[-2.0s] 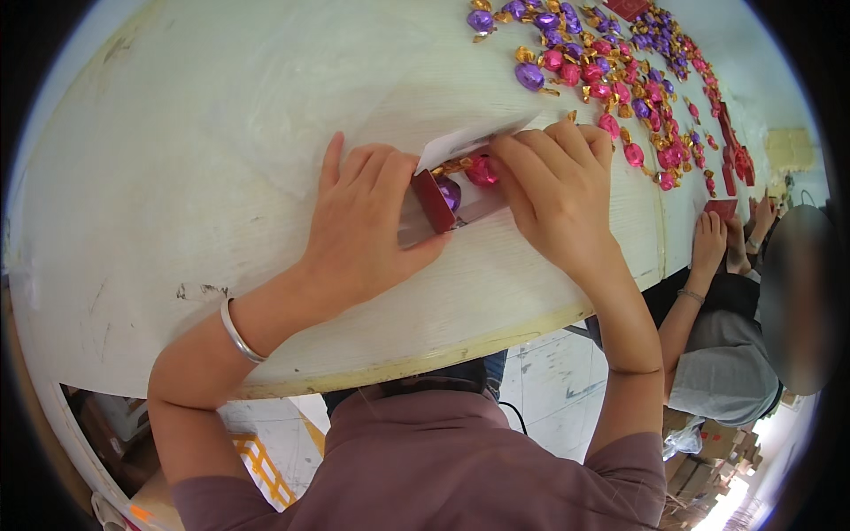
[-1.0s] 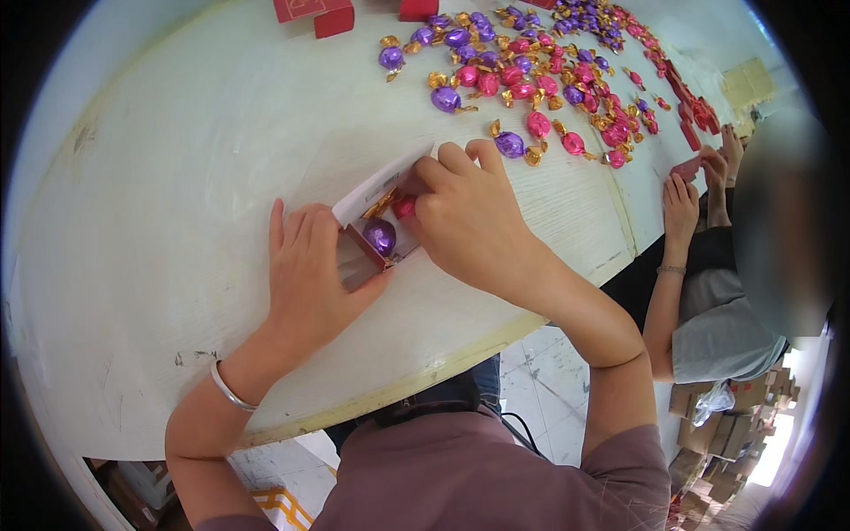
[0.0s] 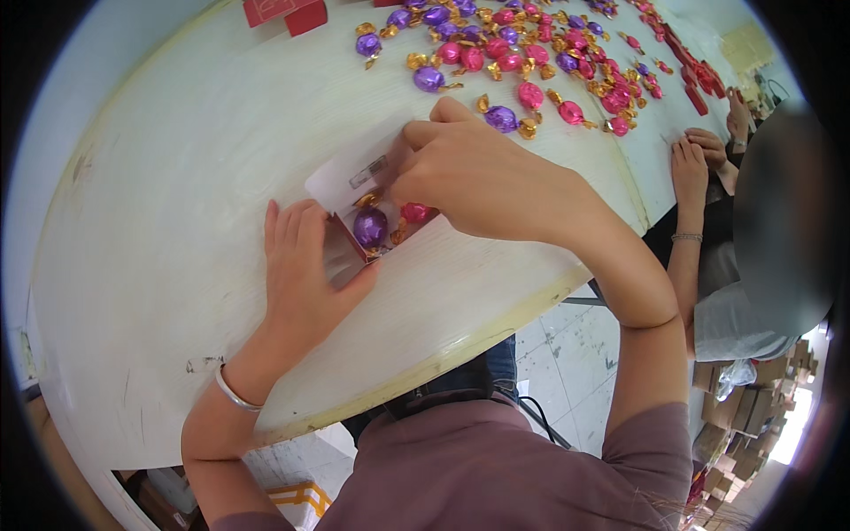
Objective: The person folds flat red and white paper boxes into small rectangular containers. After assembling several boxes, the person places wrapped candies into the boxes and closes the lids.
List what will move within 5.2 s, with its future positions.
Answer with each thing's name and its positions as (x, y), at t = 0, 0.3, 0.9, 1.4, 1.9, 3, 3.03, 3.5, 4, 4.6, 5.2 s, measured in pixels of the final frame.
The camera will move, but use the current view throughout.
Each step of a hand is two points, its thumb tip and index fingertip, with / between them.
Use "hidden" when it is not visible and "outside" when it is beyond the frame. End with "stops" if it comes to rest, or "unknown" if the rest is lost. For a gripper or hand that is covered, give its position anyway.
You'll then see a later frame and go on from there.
red and white paper box: (379, 210) (383, 208) (386, 203) (388, 204) (408, 193) (403, 202) (404, 201) (403, 201) (395, 200) (400, 198) (506, 172)
purple wrapped candy: (371, 227) (371, 227) (377, 209) (377, 212) (388, 204) hidden hidden hidden hidden hidden hidden
left hand: (368, 262)/(332, 209) (370, 259)/(334, 205) (372, 257)/(339, 202) (378, 256)/(339, 205) (378, 255)/(339, 198) (369, 234)/(363, 200) (372, 234)/(364, 194) (378, 226)/(389, 179) (374, 243)/(399, 198) (370, 240)/(400, 197) (395, 293)/(414, 251)
right hand: (436, 190)/(410, 200) (431, 189)/(410, 185) (408, 213)/(416, 212) (415, 213)/(407, 209) (479, 136)/(460, 121) (445, 175)/(412, 165) (447, 175)/(414, 164) (433, 203)/(408, 161) (440, 217)/(411, 178) (443, 234)/(408, 186) (527, 212)/(525, 175)

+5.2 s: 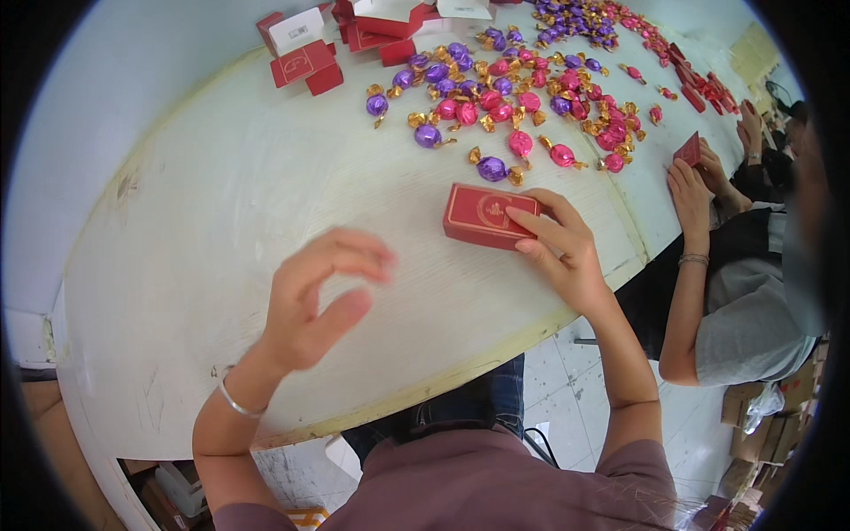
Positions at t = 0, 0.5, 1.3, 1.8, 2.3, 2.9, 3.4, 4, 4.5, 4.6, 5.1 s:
red and white paper box: (490, 216) (547, 226) (591, 192) stops
red and white paper box: hidden outside (357, 12) (344, 241) (358, 247) (366, 238) (374, 238) (379, 235) (383, 238) (385, 236) (380, 231)
purple wrapped candy: (491, 169) (491, 169) (491, 169) (455, 199) (412, 225) (374, 249) (385, 241) (388, 244) (388, 240) stops
pink wrapped candy: (521, 143) (521, 143) (521, 143) (521, 143) (521, 143) (509, 134) (382, 261) (396, 257) (405, 257) (406, 257) (390, 256)
right hand: (508, 251)/(504, 218) (568, 240)/(553, 205) (524, 201)/(522, 175) (457, 219)/(449, 179) (394, 256)/(389, 253) (514, 144)/(513, 138) (395, 250)/(399, 251) (413, 245)/(412, 241) (415, 237)/(389, 243) (419, 231)/(394, 236) (420, 243)/(404, 247)

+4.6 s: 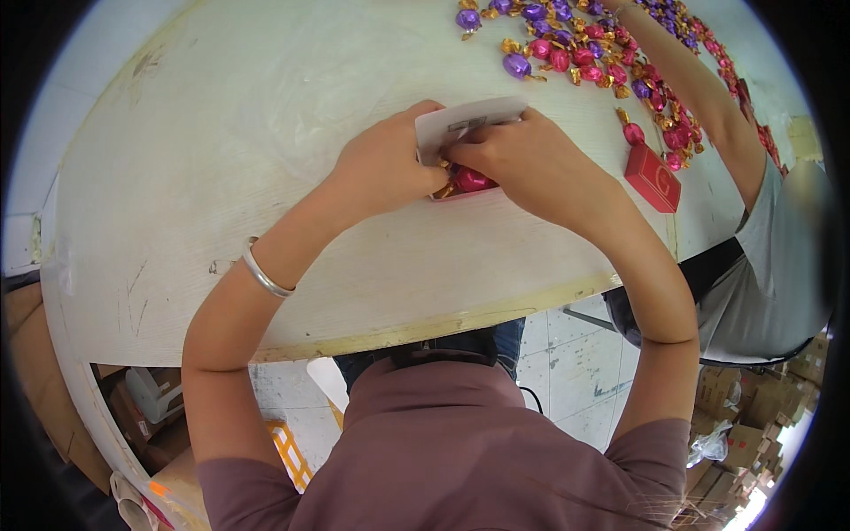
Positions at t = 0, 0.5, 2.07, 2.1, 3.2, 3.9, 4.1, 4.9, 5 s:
red and white paper box: (465, 149) (466, 142) (472, 171) (471, 171) (464, 172) (615, 167) (632, 163) stops
red and white paper box: hidden hidden hidden hidden hidden outside outside outside (463, 105)
left hand: (444, 171)/(450, 132) (445, 153)/(444, 139) (435, 172)/(438, 164) (437, 176)/(438, 164) (424, 205)/(465, 168) (365, 134)/(365, 83) (300, 143)/(296, 109) (341, 148)/(300, 49) (406, 159)/(358, 39)
right hand: (490, 155)/(460, 153) (497, 167)/(480, 166) (510, 169)/(488, 148) (512, 174)/(490, 150) (492, 212)/(475, 151) (627, 197)/(633, 160) (641, 148)/(652, 115) outside (495, 83)/(484, 70)

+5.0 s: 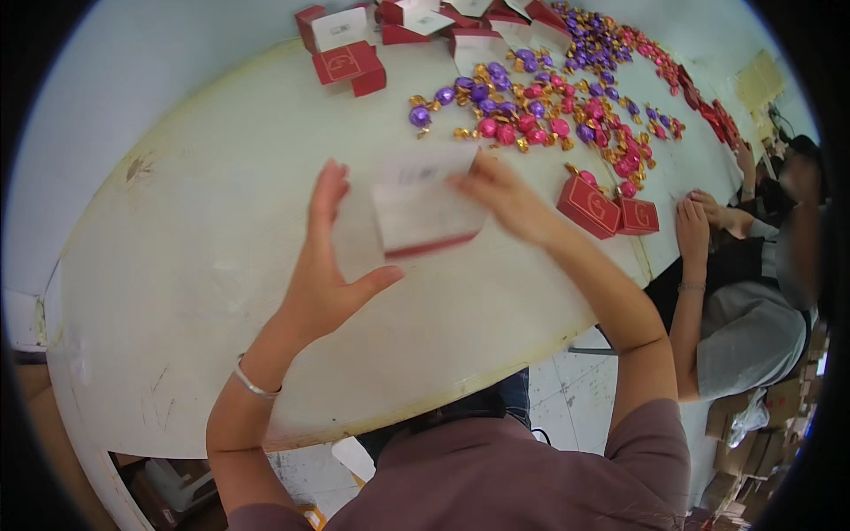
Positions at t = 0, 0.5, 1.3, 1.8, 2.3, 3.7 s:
red and white paper box: (428, 203) (426, 245) (423, 248) (413, 246) (416, 240) (422, 267)
purple wrapped candy: (466, 151) (467, 150) (490, 136) (423, 252) (408, 253) hidden
pink wrapped candy: (506, 134) (506, 134) (455, 208) (414, 270) (412, 269) hidden
left hand: (389, 264)/(331, 168) (417, 289)/(370, 202) (414, 285)/(374, 200) (424, 282)/(377, 198) (421, 280)/(376, 197) (378, 280)/(400, 269)
right hand: (449, 178)/(439, 165) (465, 165)/(466, 141) (495, 157)/(488, 121) (442, 265)/(420, 241) (447, 253)/(436, 241) (457, 250)/(428, 238)

